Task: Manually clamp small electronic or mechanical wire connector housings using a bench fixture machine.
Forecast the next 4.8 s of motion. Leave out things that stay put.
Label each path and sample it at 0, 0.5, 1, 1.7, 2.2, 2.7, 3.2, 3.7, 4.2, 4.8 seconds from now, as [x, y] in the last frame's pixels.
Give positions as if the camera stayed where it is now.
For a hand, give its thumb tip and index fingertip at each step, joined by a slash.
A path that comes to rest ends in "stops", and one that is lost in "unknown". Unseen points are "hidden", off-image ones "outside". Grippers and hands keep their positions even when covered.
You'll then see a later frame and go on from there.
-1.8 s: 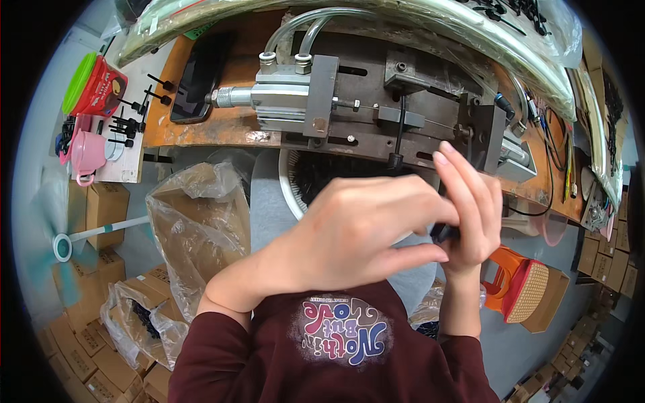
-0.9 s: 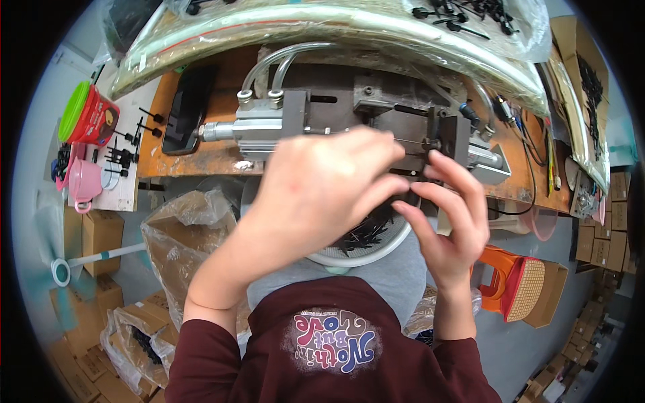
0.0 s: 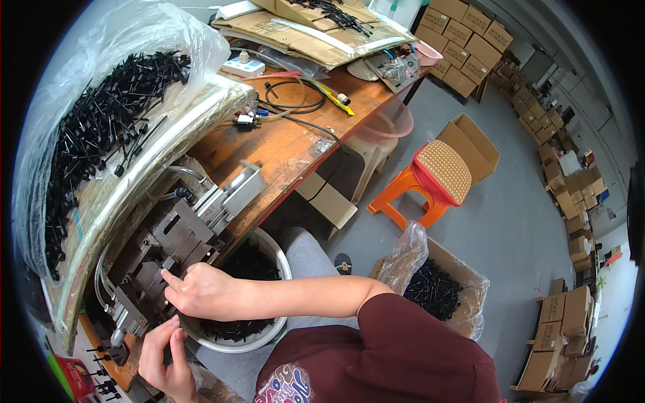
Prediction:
left hand: [172, 329]/[171, 322] [188, 341]/[190, 337] [196, 339]/[197, 336] [208, 335]/[210, 334] [209, 335]/[211, 334] [211, 334]/[213, 333] [215, 333]/[216, 332] [215, 335]/[216, 334] [222, 338]/[222, 335] [238, 357]/[229, 345]
right hand: [184, 300]/[185, 290] [241, 345]/[231, 333] [254, 331]/[247, 321] [262, 323]/[251, 310] [264, 331]/[255, 318] [268, 332]/[259, 320] [270, 332]/[260, 319] [264, 336]/[256, 321] [266, 336]/[257, 324] [275, 318]/[271, 309]

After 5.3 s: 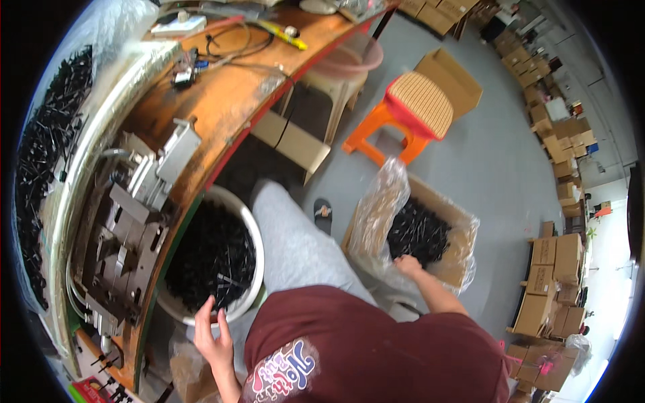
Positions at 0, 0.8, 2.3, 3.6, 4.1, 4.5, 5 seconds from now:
bunch of black plastic rods: hidden hidden [60, 179] [89, 202] [119, 216] [142, 256] [140, 225]
black plastic rod with cylindrical head: hidden hidden hidden [105, 274] [118, 256] [120, 270] hidden
black plastic rod with cylindrical head: hidden hidden hidden hidden hidden [153, 278] [124, 254]
left hand: [218, 311]/[211, 298] outside/[253, 319] outside [144, 292]/[118, 284] [162, 278]/[146, 271] [166, 290]/[136, 274] [162, 282]/[146, 274]
right hand: [398, 258]/[405, 257] [328, 238]/[329, 231] [67, 175]/[62, 172] [81, 201]/[82, 198] [119, 222]/[100, 223] [152, 263]/[130, 257] [138, 221]/[116, 224]

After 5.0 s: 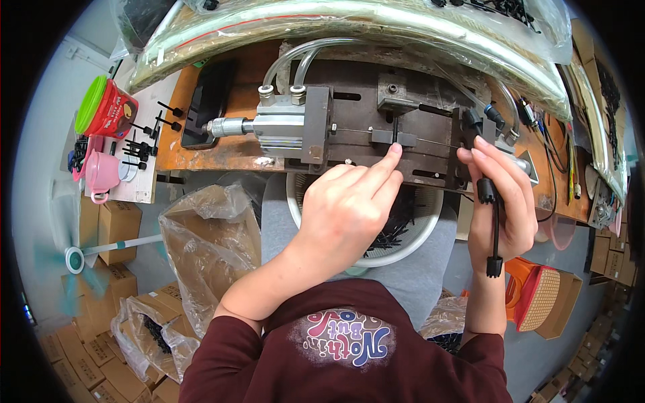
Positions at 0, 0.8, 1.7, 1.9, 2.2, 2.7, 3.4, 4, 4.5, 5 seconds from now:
bunch of black plastic rods: [487, 189] [506, 163] hidden hidden hidden hidden hidden hidden hidden hidden
black plastic rod with cylindrical head: hidden [402, 167] [394, 155] hidden hidden hidden hidden hidden hidden hidden
black plastic rod with cylindrical head: hidden hidden [420, 215] [412, 195] [393, 138] [395, 130] hidden hidden hidden hidden
black plastic rod with cylindrical head: hidden hidden [453, 265] [441, 270] [508, 215] [463, 176] [388, 135] [396, 136] [399, 128] hidden
bunch of black plastic rods: hidden hidden hidden hidden hidden hidden hidden outside outside [478, 140]
left hand: [385, 198]/[393, 178] [391, 226]/[399, 199] [407, 231]/[417, 193] [414, 245]/[423, 205] [389, 202]/[396, 177] [390, 197]/[394, 173] [386, 212]/[391, 183] [394, 206]/[393, 186] [389, 200]/[393, 179] [414, 234]/[428, 199]
right hand: [475, 170]/[477, 149] [506, 158]/[498, 143] [432, 204]/[430, 172] [425, 208]/[422, 176] [448, 194]/[479, 172] [458, 200]/[474, 164] outside outside outside [440, 139]/[437, 140]

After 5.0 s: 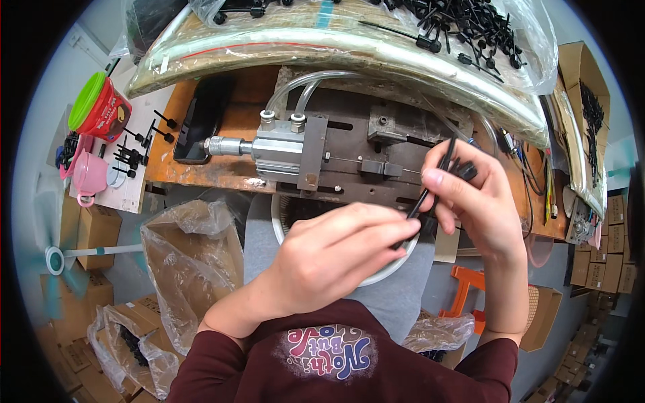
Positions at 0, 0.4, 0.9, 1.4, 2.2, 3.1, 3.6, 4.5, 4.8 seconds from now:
bunch of black plastic rods: [461, 173] [461, 190] [455, 210] [460, 208] hidden hidden hidden hidden hidden
black plastic rod with cylindrical head: [423, 196] [383, 165] [380, 178] hidden hidden hidden hidden hidden hidden
black plastic rod with cylindrical head: hidden hidden [414, 246] [384, 157] hidden hidden hidden hidden hidden
black plastic rod with cylindrical head: hidden hidden hidden [427, 226] [381, 171] hidden hidden hidden hidden
black plastic rod with cylindrical head: hidden hidden hidden hidden [476, 186] [383, 178] [388, 159] hidden hidden
left hand: [399, 257]/[414, 226] [374, 229]/[379, 210] [403, 259]/[415, 226] [371, 224]/[376, 205] [368, 233]/[376, 213] [371, 282]/[376, 257] outside [376, 359]/[418, 378] [363, 317]/[407, 319]
right hand: [426, 173]/[423, 172] [459, 186]/[452, 163] [427, 208]/[429, 217] [450, 206]/[443, 192] [483, 181]/[466, 151] [385, 228]/[386, 213] [389, 217]/[390, 206] [488, 79]/[491, 64] [495, 71]/[465, 29]

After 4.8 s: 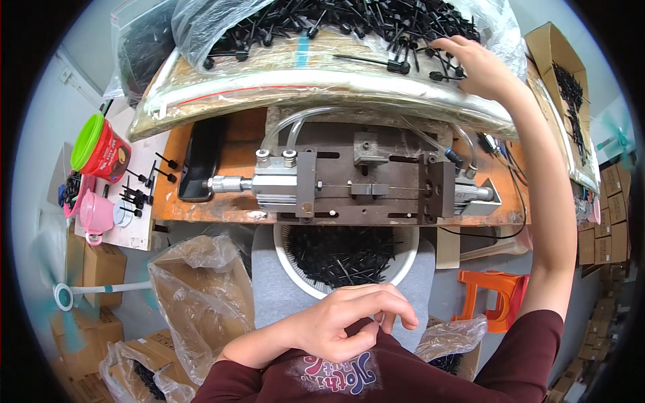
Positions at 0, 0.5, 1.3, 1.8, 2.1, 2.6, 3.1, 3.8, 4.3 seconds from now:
bunch of black plastic rods: [445, 69] [447, 71] [420, 217] [473, 201] [461, 209] [427, 233] [452, 220] [439, 214] hidden
black plastic rod with cylindrical head: hidden hidden [396, 226] [372, 205] [371, 182] [371, 194] hidden hidden hidden
black plastic rod with cylindrical head: hidden hidden hidden hidden hidden [397, 264] [371, 185] [370, 210] hidden
black plastic rod with cylindrical head: hidden hidden hidden hidden hidden hidden [422, 239] [398, 243] [372, 191]
left hand: [369, 326]/[410, 322] [374, 316]/[402, 312] [396, 250]/[394, 210] [373, 252]/[377, 233] [368, 238]/[372, 223] [394, 259]/[402, 238] [369, 241]/[371, 223] [395, 280]/[412, 263] [377, 250]/[375, 231]
right hand: [468, 77]/[435, 42] [459, 81]/[440, 61] [411, 224]/[403, 201] [466, 205]/[469, 184] [465, 204]/[450, 199] [425, 219]/[411, 228] [459, 210]/[442, 211] [439, 213]/[424, 214] [468, 204]/[470, 186]

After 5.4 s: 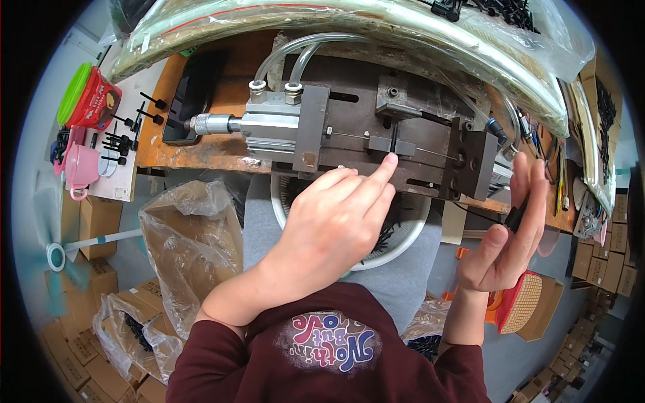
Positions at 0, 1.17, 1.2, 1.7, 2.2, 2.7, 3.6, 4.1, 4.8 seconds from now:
black plastic rod with cylindrical head: [515, 216] [391, 148] [394, 148] hidden hidden hidden hidden hidden hidden
black plastic rod with cylindrical head: [431, 6] [428, 9] [434, 13] [397, 88] [395, 144] [395, 133] hidden hidden hidden
bunch of black plastic rods: hidden hidden hidden hidden [453, 12] outside [458, 17] outside outside
black plastic rod with cylindrical head: hidden hidden hidden hidden hidden hidden hidden [429, 89] [395, 134]
black plastic rod with cylindrical head: hidden hidden hidden hidden hidden hidden hidden [501, 20] [466, 158]
left hand: [377, 210]/[384, 192] [442, 24]/[422, 5] [448, 31]/[428, 11] [364, 181]/[389, 141] [373, 218]/[378, 199] [379, 204]/[388, 187] [421, 8]/outside [408, 162]/[420, 128] [387, 212]/[396, 182]
right hand: [500, 219]/[542, 173] [379, 209]/[386, 192] [380, 207]/[386, 191] [437, 134]/[451, 119] [463, 6]/outside outside [492, 44]/[481, 27] [513, 56]/[511, 37] [465, 205]/[472, 171]

